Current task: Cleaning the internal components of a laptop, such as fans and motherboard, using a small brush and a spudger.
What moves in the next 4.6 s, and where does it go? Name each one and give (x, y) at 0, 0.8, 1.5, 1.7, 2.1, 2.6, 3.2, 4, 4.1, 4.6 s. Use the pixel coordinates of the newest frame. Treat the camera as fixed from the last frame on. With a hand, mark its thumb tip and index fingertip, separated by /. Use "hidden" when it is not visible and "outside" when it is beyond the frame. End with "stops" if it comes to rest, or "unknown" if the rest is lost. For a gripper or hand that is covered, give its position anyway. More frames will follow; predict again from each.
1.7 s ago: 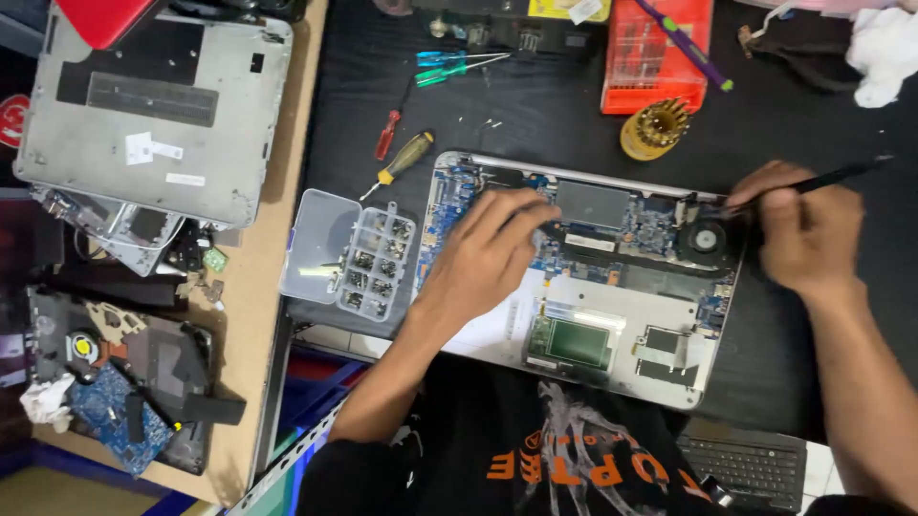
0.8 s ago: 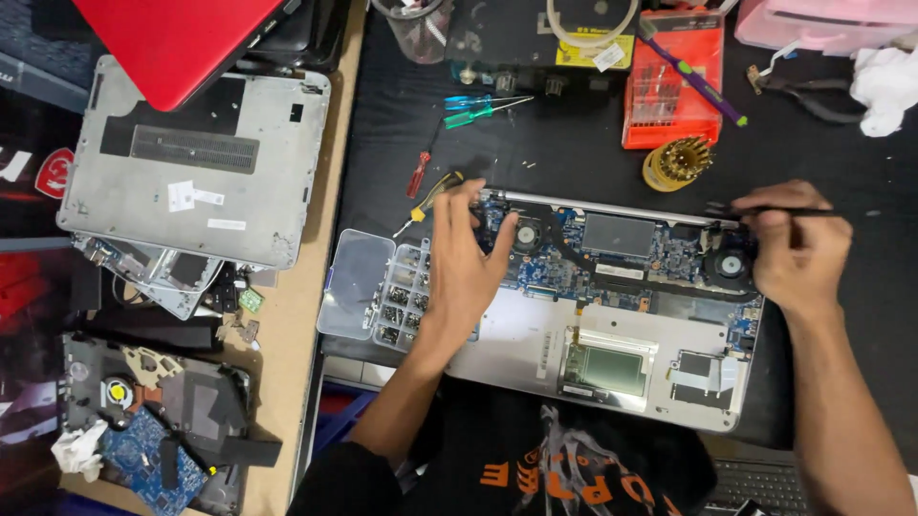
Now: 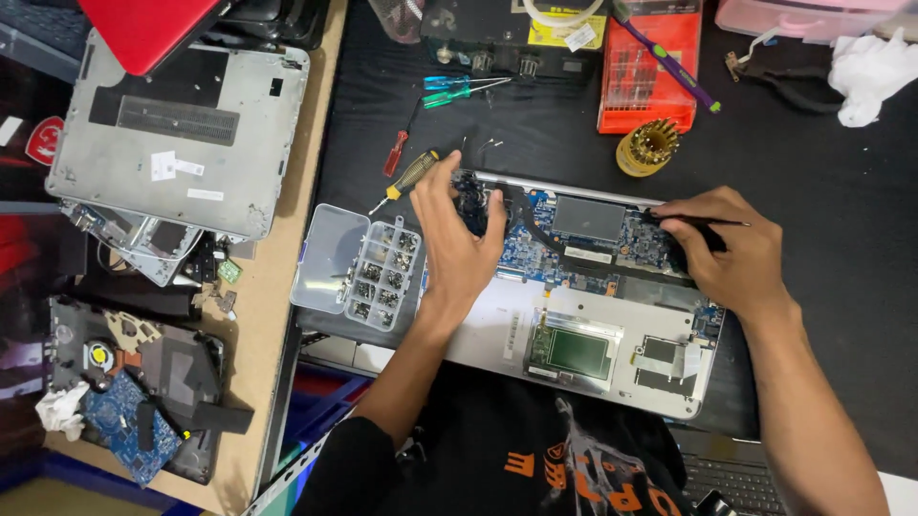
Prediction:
black tweezers: (697, 219) (698, 202) (700, 207) (700, 208) (698, 210) (696, 210) (699, 213) (700, 211) (699, 211) (748, 211)
left hand: (494, 193)/(456, 156) (505, 202)/(474, 165) (506, 202)/(476, 164) (507, 202)/(476, 164) (508, 203)/(476, 163) (508, 204)/(476, 164) (627, 222)/(622, 208) (624, 214)/(630, 205) (619, 217)/(630, 208) (520, 227)/(522, 232)
right hand: (664, 219)/(660, 216) (668, 204)/(664, 219) (666, 208)/(664, 213) (665, 211)/(662, 208) (664, 212)/(659, 212) (666, 208)/(659, 211) (668, 212)/(661, 215) (669, 209)/(663, 215) (666, 208)/(660, 213) (719, 199)/(708, 203)

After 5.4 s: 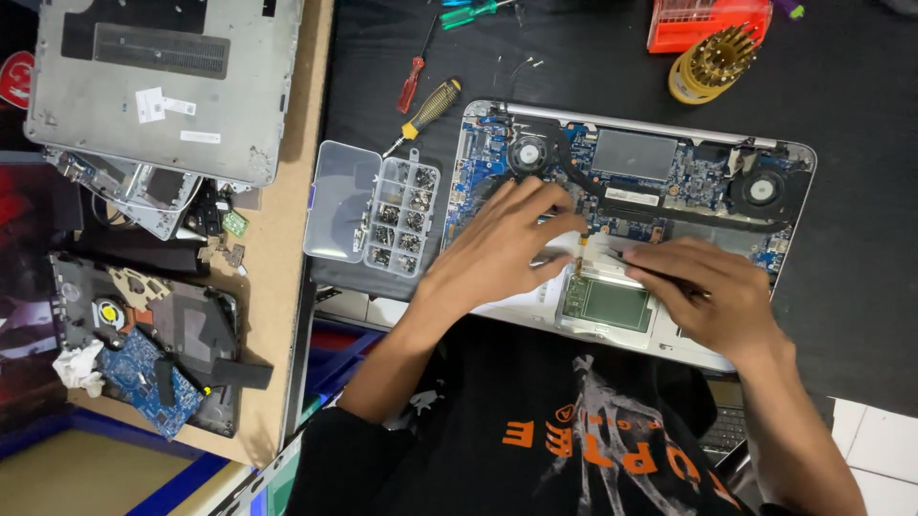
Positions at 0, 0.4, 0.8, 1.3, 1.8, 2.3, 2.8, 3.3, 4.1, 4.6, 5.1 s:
black tweezers: (663, 275) (640, 290) (644, 298) (642, 298) (640, 283) (646, 285) (650, 287) (650, 296) stops
left hand: (569, 257)/(578, 229) (564, 259)/(577, 238) (585, 276)/(582, 263) (584, 272)/(582, 260) (585, 273)/(580, 262) (585, 281)/(581, 267) (582, 283)/(578, 280) (570, 254)/(556, 278) (584, 273)/(584, 274) (577, 267)/(573, 276) (582, 277)/(580, 275)
right hand: (630, 277)/(631, 258) (611, 305)/(605, 280) (617, 309)/(613, 286) (609, 311)/(607, 288) (608, 289)/(607, 283) (617, 286)/(614, 284) (619, 289)/(617, 279) (619, 298)/(619, 294) stops

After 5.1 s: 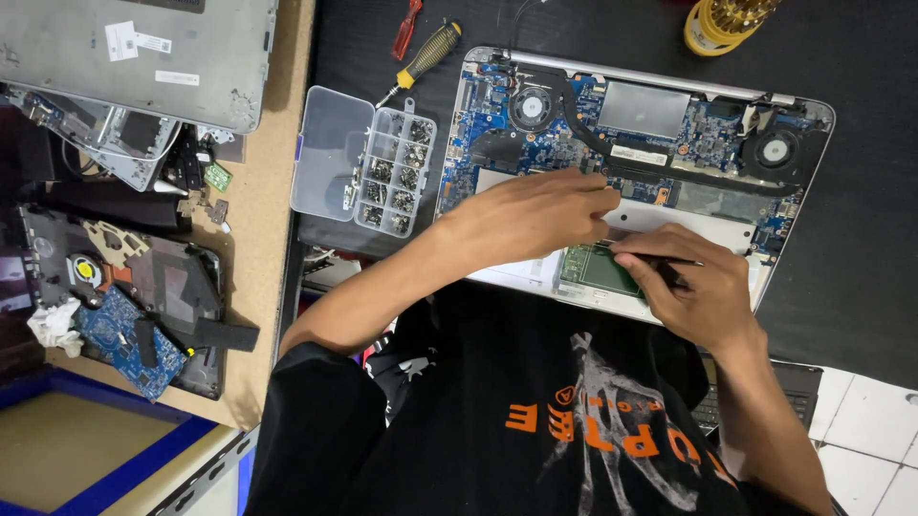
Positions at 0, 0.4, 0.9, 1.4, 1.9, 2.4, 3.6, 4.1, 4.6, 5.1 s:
black tweezers: (648, 257) (650, 256) (650, 255) (650, 256) (649, 258) (648, 258) (645, 257) (696, 245) (679, 276) (650, 270)
left hand: (579, 238)/(577, 236) (587, 231)/(581, 235) (586, 229)/(576, 233) (592, 236)/(581, 233) (593, 230)/(570, 232) (599, 228)/(567, 232) (587, 230)/(568, 230) (574, 234)/(577, 231) (567, 205)/(579, 203) (569, 206)/(578, 202)
right hand: (615, 260)/(616, 250) (620, 259)/(619, 255) (619, 260)/(620, 254) (619, 260)/(620, 249) (619, 262)/(619, 252) (616, 265)/(618, 254) (615, 260)/(615, 250) (665, 240)/(659, 231) (638, 282)/(638, 263) (617, 276)/(613, 259)

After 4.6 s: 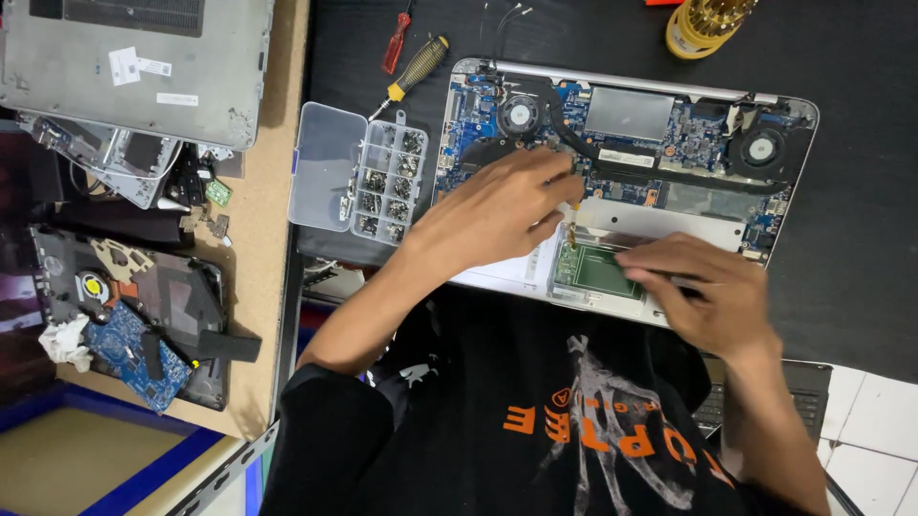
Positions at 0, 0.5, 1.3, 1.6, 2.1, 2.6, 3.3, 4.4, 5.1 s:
black tweezers: (668, 275) (641, 270) (634, 260) (640, 262) (644, 275) (874, 317) (844, 290) (858, 292) (848, 285)
left hand: (556, 209)/(568, 206) (558, 210)/(567, 206) (547, 242)/(544, 235) (544, 264)/(554, 269) (522, 298)/(584, 252) (632, 266)/(664, 274) (688, 318)/(743, 272) (698, 310)/(755, 265) (700, 318)/(741, 280)
right hand: (629, 282)/(628, 264) (608, 278)/(603, 260) (600, 249)/(595, 249) (607, 250)/(598, 249) (606, 269)/(610, 252) (832, 292)/(820, 290) (813, 269)/(796, 273) (829, 266)/(802, 274) (821, 260)/(793, 267)

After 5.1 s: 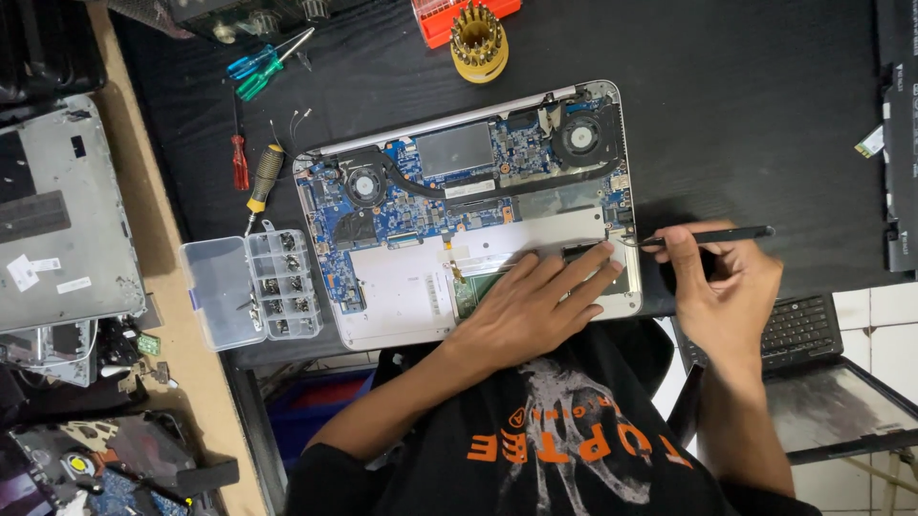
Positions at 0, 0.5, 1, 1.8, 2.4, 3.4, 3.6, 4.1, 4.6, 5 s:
black tweezers: (704, 236) (710, 236) (720, 257) (688, 272) (696, 267) (728, 269) (732, 268) (729, 257) (698, 247) (681, 213)
left hand: (599, 306)/(616, 262) (605, 302)/(620, 263) (617, 301)/(619, 262) (629, 272)/(616, 256) (602, 251)/(612, 244) (604, 302)/(601, 269) (597, 293)/(595, 280) (594, 298)/(589, 283) (492, 280)/(500, 262) (357, 237)/(352, 226)
right hand: (670, 222)/(657, 233) (676, 221)/(662, 235) (689, 241)/(684, 244) (679, 242)/(652, 254) (686, 241)/(665, 254) (705, 263)/(691, 258) (705, 263)/(692, 260) (702, 257)/(695, 249) (677, 226)/(662, 230) (658, 202)/(652, 205)

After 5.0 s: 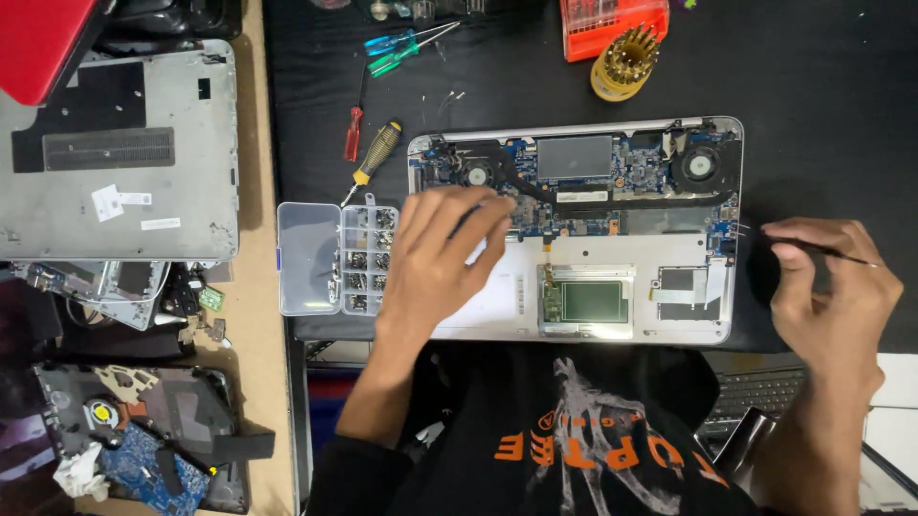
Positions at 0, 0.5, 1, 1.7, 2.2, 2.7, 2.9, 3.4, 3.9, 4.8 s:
black tweezers: (810, 247) (694, 265) (696, 267) (698, 271) (678, 275) (680, 272) (684, 272) (691, 269) (690, 258) (690, 258)
left hand: (507, 218)/(510, 205) (367, 212)/(377, 199) (300, 217)/(307, 201) (517, 286)/(537, 277) (525, 287)/(548, 281) (572, 291)/(601, 273) (583, 290)/(615, 265) (591, 294)/(613, 268) stops
right hand: (790, 233)/(775, 237) (664, 252)/(655, 256) unknown

